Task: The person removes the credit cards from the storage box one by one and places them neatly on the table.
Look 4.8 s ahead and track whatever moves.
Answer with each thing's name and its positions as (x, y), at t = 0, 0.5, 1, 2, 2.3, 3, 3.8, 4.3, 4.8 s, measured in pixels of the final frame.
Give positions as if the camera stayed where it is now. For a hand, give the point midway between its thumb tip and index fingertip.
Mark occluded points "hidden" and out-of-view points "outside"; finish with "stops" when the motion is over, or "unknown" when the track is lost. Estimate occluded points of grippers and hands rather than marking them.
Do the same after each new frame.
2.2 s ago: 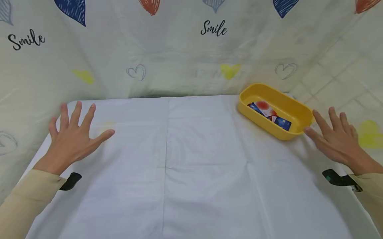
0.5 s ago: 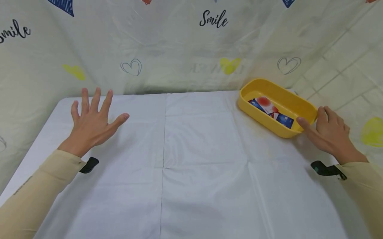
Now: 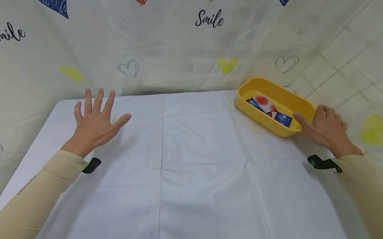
yellow plastic storage box: (276, 107) (275, 107) (273, 108) (269, 113) (267, 115) (264, 118) (260, 122) (258, 125) (256, 127)
blue VIP card: (283, 119) (283, 119) (281, 120) (278, 125) (277, 126) (276, 130) (272, 133) (270, 136) (268, 137)
right hand: (316, 112) (313, 117) (316, 120) (312, 122) (311, 124) (308, 125) (305, 128) (301, 129) (297, 129)

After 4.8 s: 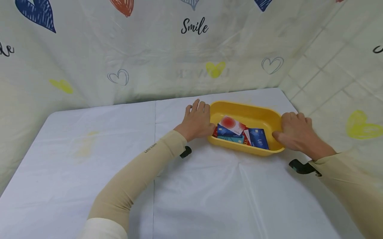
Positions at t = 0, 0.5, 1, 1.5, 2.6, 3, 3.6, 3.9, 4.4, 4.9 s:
yellow plastic storage box: (246, 129) (245, 130) (242, 132) (237, 134) (226, 140) (221, 141) (211, 145) (207, 146) (198, 147) (189, 149)
blue VIP card: (258, 138) (256, 139) (254, 141) (250, 142) (239, 147) (235, 150) (226, 153) (222, 153) (213, 155) (204, 157)
left hand: (215, 116) (212, 122) (210, 124) (203, 127) (189, 135) (184, 138) (174, 141) (169, 142) (160, 145) (150, 148)
right hand: (286, 129) (283, 129) (280, 129) (275, 130) (264, 132) (258, 133) (249, 135) (244, 137) (235, 136) (227, 138)

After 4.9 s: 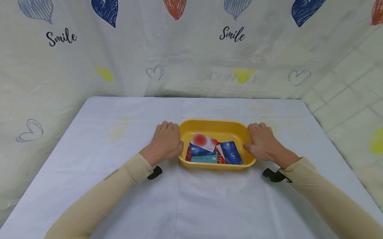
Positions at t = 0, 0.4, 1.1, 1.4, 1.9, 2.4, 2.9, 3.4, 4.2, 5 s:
yellow plastic storage box: (216, 144) (209, 145) (196, 146) (187, 147) (177, 147) (166, 148) (157, 148) stops
blue VIP card: (230, 153) (224, 153) (213, 155) (205, 155) (196, 155) (186, 156) (178, 157) stops
left hand: (182, 138) (175, 139) (163, 141) (153, 142) (143, 144) (133, 145) (126, 143) stops
right hand: (252, 139) (246, 139) (234, 139) (226, 140) (217, 141) (207, 142) (198, 143) (198, 143) (181, 142) (168, 144)

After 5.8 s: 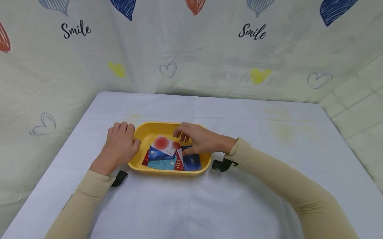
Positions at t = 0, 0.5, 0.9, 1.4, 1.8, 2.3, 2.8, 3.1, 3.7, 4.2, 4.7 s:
blue VIP card: (191, 159) (191, 159) (191, 158) (191, 159) (191, 158) (192, 159) (190, 159) (188, 159) (186, 158) (182, 157) (180, 151)
right hand: (183, 146) (184, 146) (186, 150) (186, 151) (187, 152) (188, 153) (186, 153) (187, 153) (184, 150) (184, 149) (184, 145)

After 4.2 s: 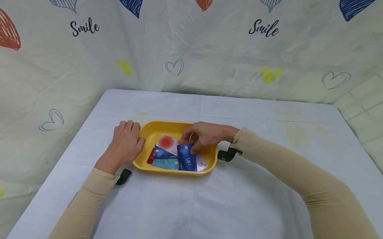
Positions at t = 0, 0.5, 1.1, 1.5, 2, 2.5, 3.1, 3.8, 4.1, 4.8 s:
blue VIP card: (187, 157) (186, 151) (188, 153) (186, 151) (185, 147) (186, 148) (187, 146) (191, 145) (194, 145) (204, 137)
right hand: (190, 149) (189, 145) (190, 144) (188, 140) (188, 137) (188, 137) (190, 134) (197, 133) (201, 134) (213, 126)

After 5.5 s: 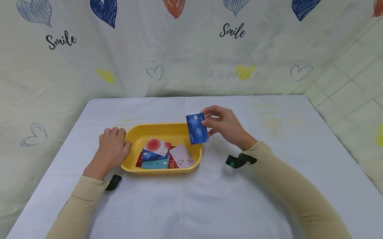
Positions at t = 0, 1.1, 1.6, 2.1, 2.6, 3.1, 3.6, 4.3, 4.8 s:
blue VIP card: (197, 128) (211, 125) (215, 123) (214, 126) (213, 129) (213, 130) (212, 132) (212, 134) (212, 136)
right hand: (207, 118) (221, 116) (225, 115) (225, 118) (224, 121) (224, 123) (223, 125) (221, 128) (221, 129)

